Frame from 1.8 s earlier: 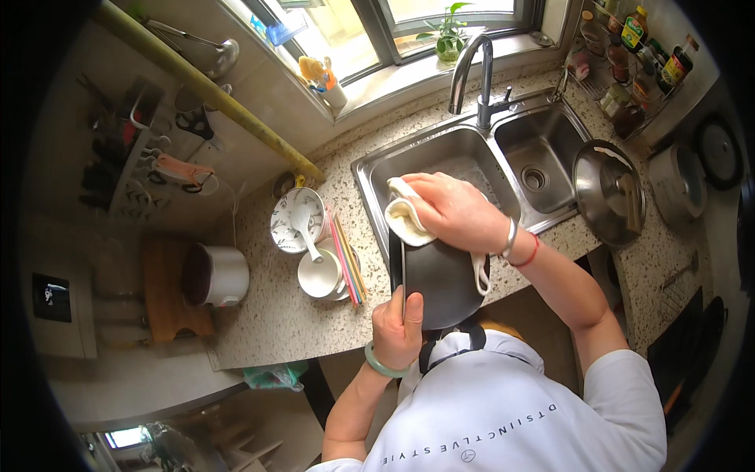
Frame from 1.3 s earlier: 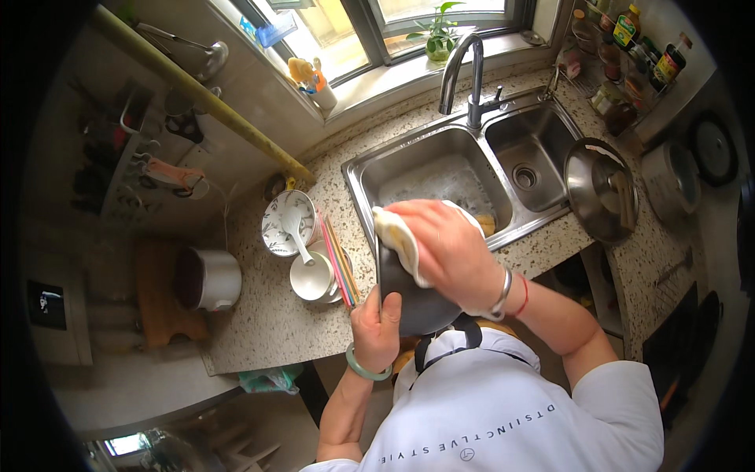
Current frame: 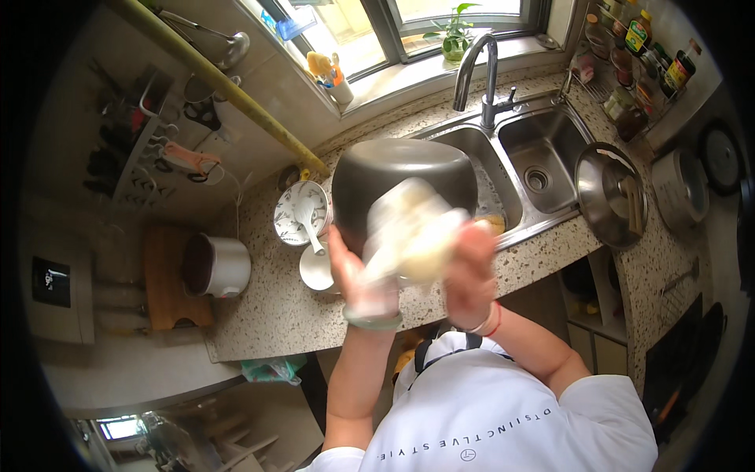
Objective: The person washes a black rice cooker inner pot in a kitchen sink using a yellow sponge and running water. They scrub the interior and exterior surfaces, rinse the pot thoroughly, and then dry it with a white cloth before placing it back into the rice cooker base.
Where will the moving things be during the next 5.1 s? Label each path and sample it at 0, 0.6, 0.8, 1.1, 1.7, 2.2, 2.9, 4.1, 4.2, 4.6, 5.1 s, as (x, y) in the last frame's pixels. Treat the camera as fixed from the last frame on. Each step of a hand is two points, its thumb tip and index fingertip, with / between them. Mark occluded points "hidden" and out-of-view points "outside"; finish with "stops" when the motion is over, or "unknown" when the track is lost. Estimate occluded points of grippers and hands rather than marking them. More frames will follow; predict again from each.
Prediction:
black rice cooker inner pot: (401, 195) (367, 214) (356, 219) (356, 228) (363, 220) (399, 247) (416, 254) (417, 276) (416, 275) (414, 275) (408, 254)
white cloth: (410, 232) (447, 239) (476, 171) (467, 179) (415, 213) (370, 170) (397, 172) (406, 193) (405, 191) (404, 192) (363, 276)
left hand: (325, 230)/(353, 208) (334, 247)/(340, 233) (329, 264)/(331, 253) (311, 257)/(321, 243) (320, 231)/(342, 217) (387, 261)/(384, 248) (390, 316)/(388, 300) (400, 338)/(384, 333) (400, 339)/(384, 335) (400, 339)/(385, 332) (368, 304)/(366, 287)
right hand: (432, 272)/(425, 260) (457, 226)/(457, 206) (486, 187)/(470, 179) (479, 201)/(466, 178) (398, 250)/(413, 199) (382, 203)/(388, 201) (408, 176)/(402, 198) (418, 248)/(419, 240) (416, 247)/(414, 238) (408, 239)/(410, 232) (406, 309)/(384, 279)

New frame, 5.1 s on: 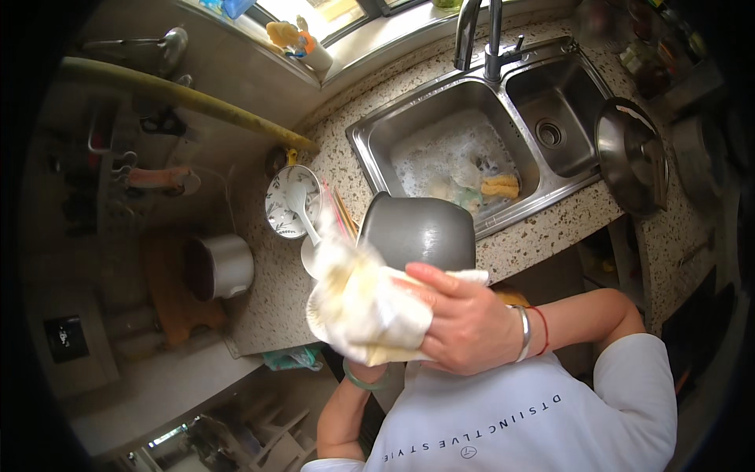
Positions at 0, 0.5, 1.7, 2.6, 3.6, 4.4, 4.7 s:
black rice cooker inner pot: (418, 248) (373, 275) (387, 239) (402, 291) (324, 183) (242, 241) (222, 245)
white cloth: (366, 301) (455, 230) (488, 205) (392, 207) (442, 206) (261, 355) (204, 352)
left hand: (377, 312)/(374, 288) (282, 295)/(314, 262) (422, 323)/(417, 303) (357, 248)/(376, 189) (314, 247)/(298, 221) (246, 283)/(228, 259) (222, 281)/(221, 257)
right hand: (420, 333)/(391, 304) (486, 209)/(467, 187) (461, 219)/(465, 208) (418, 236)/(411, 212) (468, 204)/(452, 183) (250, 338)/(248, 318) (190, 338)/(193, 323)

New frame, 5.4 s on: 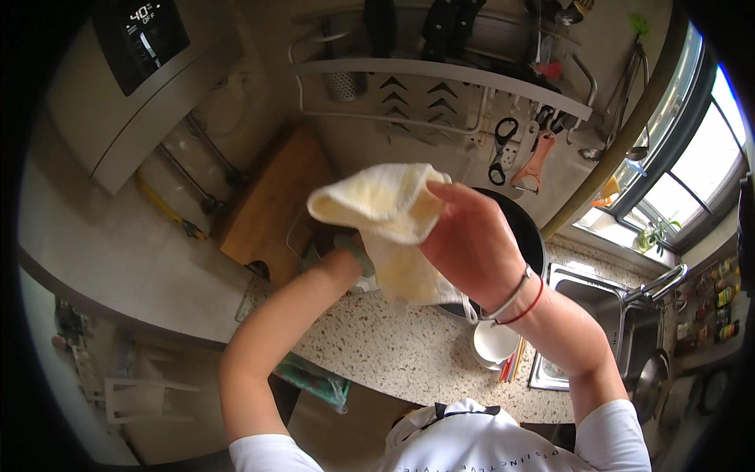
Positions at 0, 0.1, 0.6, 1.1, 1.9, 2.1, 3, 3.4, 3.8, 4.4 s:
black rice cooker inner pot: (510, 236) (479, 273) (440, 266) (415, 239) (356, 237) (354, 230) (357, 229) (367, 229) (448, 257) (642, 378)
white cloth: (387, 224) (373, 202) (342, 106) (358, 108) (325, 128) (341, 133) (327, 124) (337, 141) stops
left hand: (412, 208)/(431, 193) (411, 212)/(427, 190) (393, 229)/(410, 173) (368, 193)/(394, 143) (314, 190)/(341, 136) (314, 185)/(340, 129) (313, 192)/(347, 141) (321, 202)/(341, 167) (404, 227)/(407, 199) (649, 345)/(644, 330)
right hand: (441, 181)/(412, 178) (420, 149)/(391, 145) (357, 117)/(360, 116) (363, 116)/(378, 116) (330, 111)/(334, 108) (350, 117)/(352, 116) (338, 120)/(338, 110) (433, 179)/(427, 166) (530, 245)/(511, 233) (664, 385)/(662, 371)

